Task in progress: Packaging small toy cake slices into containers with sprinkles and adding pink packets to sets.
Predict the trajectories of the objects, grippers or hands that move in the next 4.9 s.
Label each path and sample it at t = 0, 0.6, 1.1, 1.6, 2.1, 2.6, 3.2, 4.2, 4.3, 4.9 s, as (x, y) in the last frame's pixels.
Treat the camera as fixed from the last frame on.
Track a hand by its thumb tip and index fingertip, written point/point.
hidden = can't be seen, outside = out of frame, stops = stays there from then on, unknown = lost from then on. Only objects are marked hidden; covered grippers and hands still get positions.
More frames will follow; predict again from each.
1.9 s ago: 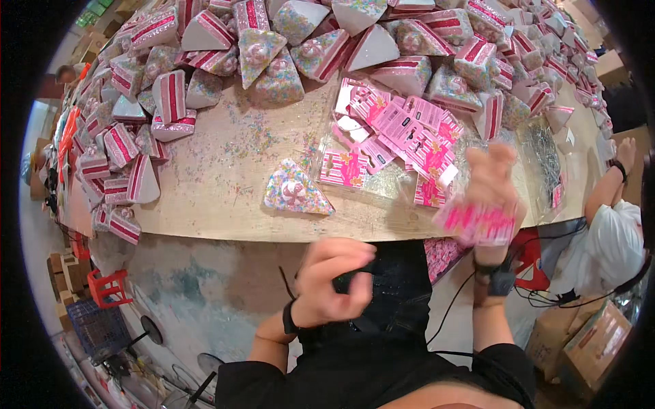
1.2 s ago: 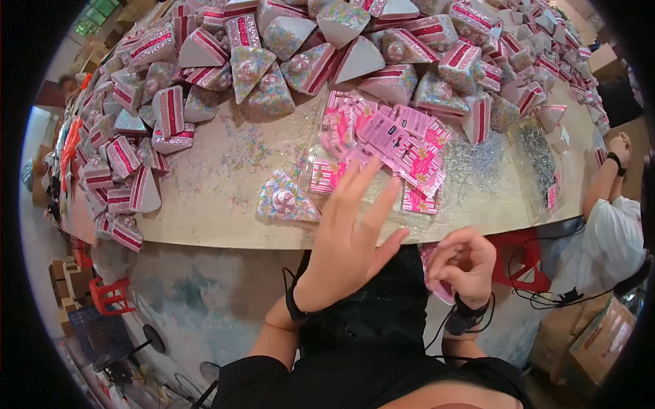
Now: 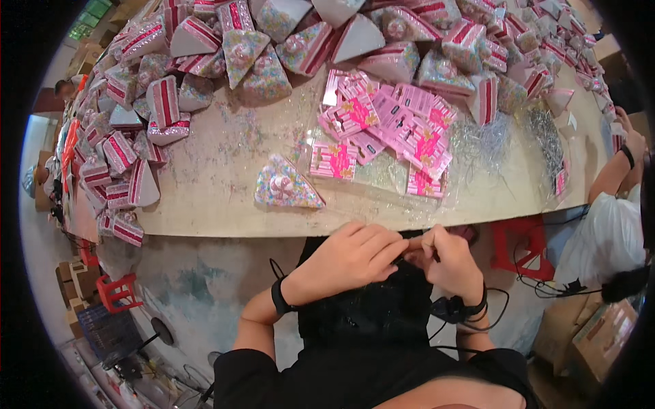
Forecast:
sprinkled toy cake slice: (286, 185) (286, 185) (286, 185) (286, 185) (286, 185) (286, 185) (286, 185) (274, 210) (268, 219) (384, 219)
folded pink tag: hidden hidden hidden (411, 256) hidden hidden hidden (432, 251) (432, 248) (427, 229)
left hand: (390, 267)/(403, 243) (380, 256)/(377, 249) (375, 255)/(362, 263) (383, 262)/(371, 259) (384, 270)/(386, 262) (387, 245)/(379, 253) (315, 224)/(288, 211) (296, 218)/(238, 195) (300, 246)/(224, 208) (412, 243)/(397, 212)
right hand: (416, 251)/(430, 250) (407, 263)/(403, 248) (396, 265)/(395, 255) (393, 261)/(401, 256) (400, 271)/(404, 264) (394, 263)/(402, 252) (419, 250)/(429, 248) (411, 250)/(418, 245) (411, 248)/(419, 244) (420, 244)/(429, 237)

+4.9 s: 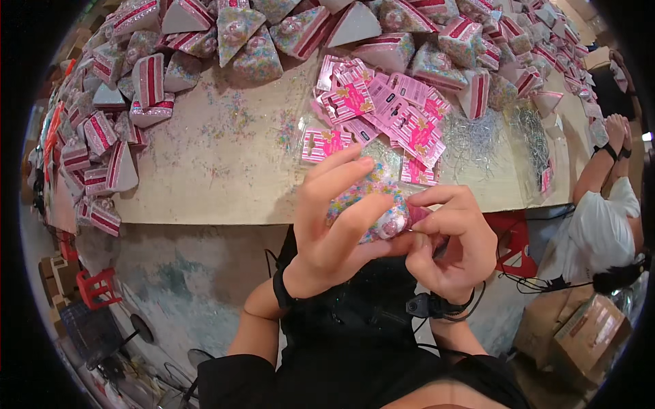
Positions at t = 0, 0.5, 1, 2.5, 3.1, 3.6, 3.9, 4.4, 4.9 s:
sprinkled toy cake slice: (374, 204) (363, 201) (365, 194) hidden hidden hidden hidden hidden hidden
folded pink tag: (419, 216) (422, 235) hidden hidden hidden hidden hidden hidden hidden
unfolded pink and white tag: (405, 123) (405, 123) (405, 123) (405, 123) (405, 123) (371, 181) (376, 174) (401, 173) (420, 166)
left hand: (401, 231)/(389, 195) (386, 223)/(378, 187) (379, 198)/(376, 179) (376, 203)/(386, 181) (388, 209)/(375, 169) (367, 198)/(320, 140) (361, 188)/(344, 151) (356, 206)/(357, 198) (368, 206)/(372, 196)
right hand: (410, 231)/(421, 223) (400, 227)/(409, 217) (387, 228)/(404, 208) (494, 152)/(503, 140) (417, 155)/(430, 140) (404, 210)/(405, 194) (406, 192)/(415, 175) (427, 183)/(430, 170) (429, 180)/(443, 170)

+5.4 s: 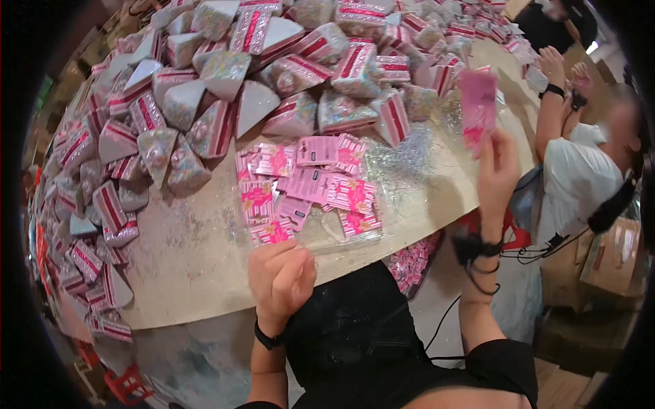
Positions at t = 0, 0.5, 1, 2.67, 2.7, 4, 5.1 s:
unfolded pink and white tag: (477, 110) (513, 109) stops
folded pink tag: (272, 233) (272, 233) (282, 227) (269, 256) (269, 256) (286, 263) hidden
left hand: (309, 255)/(302, 253) (300, 253)/(299, 246) (313, 238)/(300, 220) (282, 243)/(263, 254) (282, 245)/(263, 253) (310, 268)/(290, 265) (354, 314)/(348, 289)
right hand: (482, 138)/(485, 130) (513, 127)/(516, 123) (466, 153)/(465, 141) (415, 221)/(413, 205) (397, 234)/(393, 218) (304, 290)/(303, 277) (344, 316)/(337, 314)

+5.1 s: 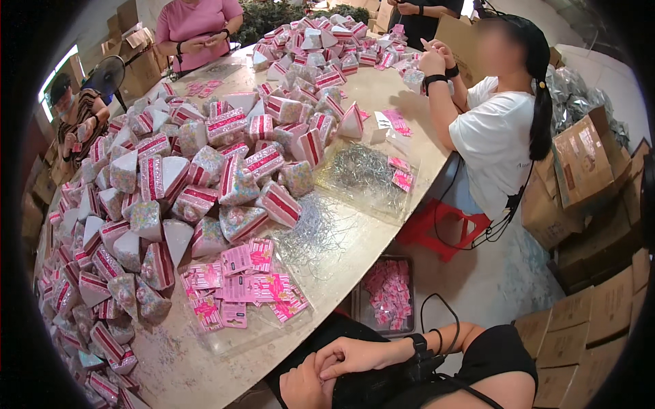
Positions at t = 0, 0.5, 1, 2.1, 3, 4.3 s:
sprinkled toy cake slice: (122, 293) (122, 293) (122, 293) (122, 293) (122, 293) (255, 344)
left hand: (333, 372)/(314, 354) (331, 372)/(318, 359) (323, 380)/(320, 385) (328, 392)/(330, 381) (316, 398)/(303, 387) (265, 347)/(216, 332)
right hand: (322, 377)/(317, 377) (325, 365)/(313, 368) (326, 376)/(305, 365) (343, 387)/(338, 384) (324, 383)/(321, 382) (289, 338)/(281, 331)

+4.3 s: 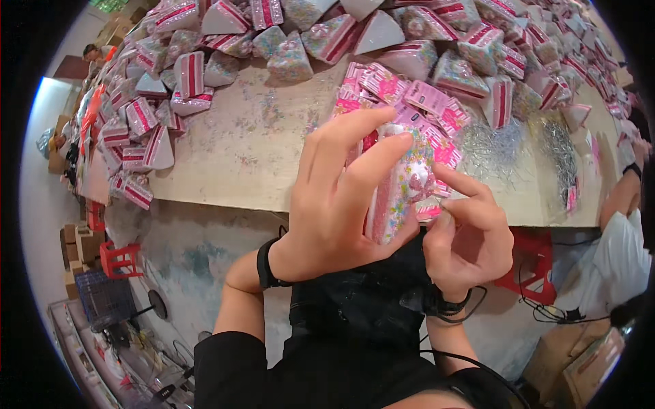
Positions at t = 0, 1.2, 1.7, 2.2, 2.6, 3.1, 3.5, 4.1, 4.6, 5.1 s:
sprinkled toy cake slice: (399, 184) (372, 197) (386, 217) (626, 147) hidden hidden hidden hidden hidden hidden
folded pink tag: (429, 209) (426, 222) (426, 282) (615, 183) hidden hidden hidden hidden hidden hidden
folded pink tag: (374, 141) (374, 141) (374, 141) (374, 141) (374, 141) (374, 141) (374, 141) (374, 141) (374, 141) (359, 147)
left hand: (395, 196)/(399, 131) (390, 219)/(404, 211) (386, 236)/(401, 249) (379, 213)/(378, 166) (375, 196)/(378, 162) (373, 200)/(381, 183) (371, 201)/(378, 185) (379, 194)/(382, 180) (360, 183)/(368, 162) (351, 169)/(358, 140)
right hand: (434, 212)/(447, 199) (412, 254)/(418, 233) (413, 253)/(415, 253) (631, 174)/(630, 174) (568, 175)/(569, 171) (553, 170)/(558, 160) (589, 164)/(591, 164) (577, 170)/(582, 172) (588, 166)/(591, 170) (578, 164)/(578, 166)

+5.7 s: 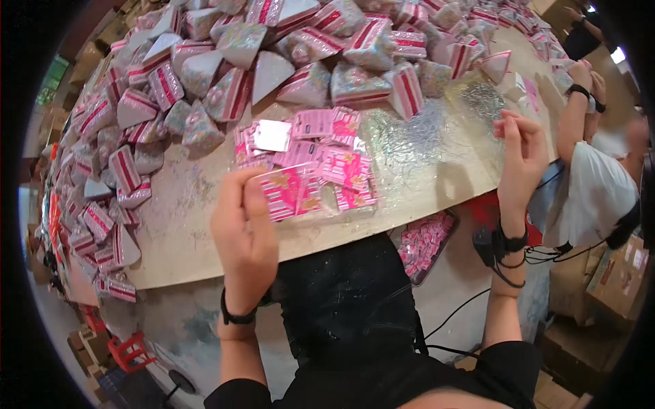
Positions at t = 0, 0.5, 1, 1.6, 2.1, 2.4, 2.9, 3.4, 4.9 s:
folded pink tag: (283, 192) (329, 211) (368, 206) (377, 232) hidden hidden hidden hidden (393, 245)
left hand: (252, 184)/(264, 177) (296, 195)/(306, 191) (365, 237)/(362, 210) (371, 267)/(375, 274) (368, 282)/(375, 283) (365, 295)/(396, 285) (376, 306)/(366, 300) (404, 280)/(394, 295) (365, 246)/(316, 158)
right hand: (508, 119)/(506, 120) (396, 215)/(407, 213) (382, 233)/(392, 230) (392, 258)/(393, 241) (394, 280)/(393, 286) (392, 296)/(394, 294) (378, 300)/(383, 292) (401, 279)/(409, 276) (396, 245)/(402, 234)

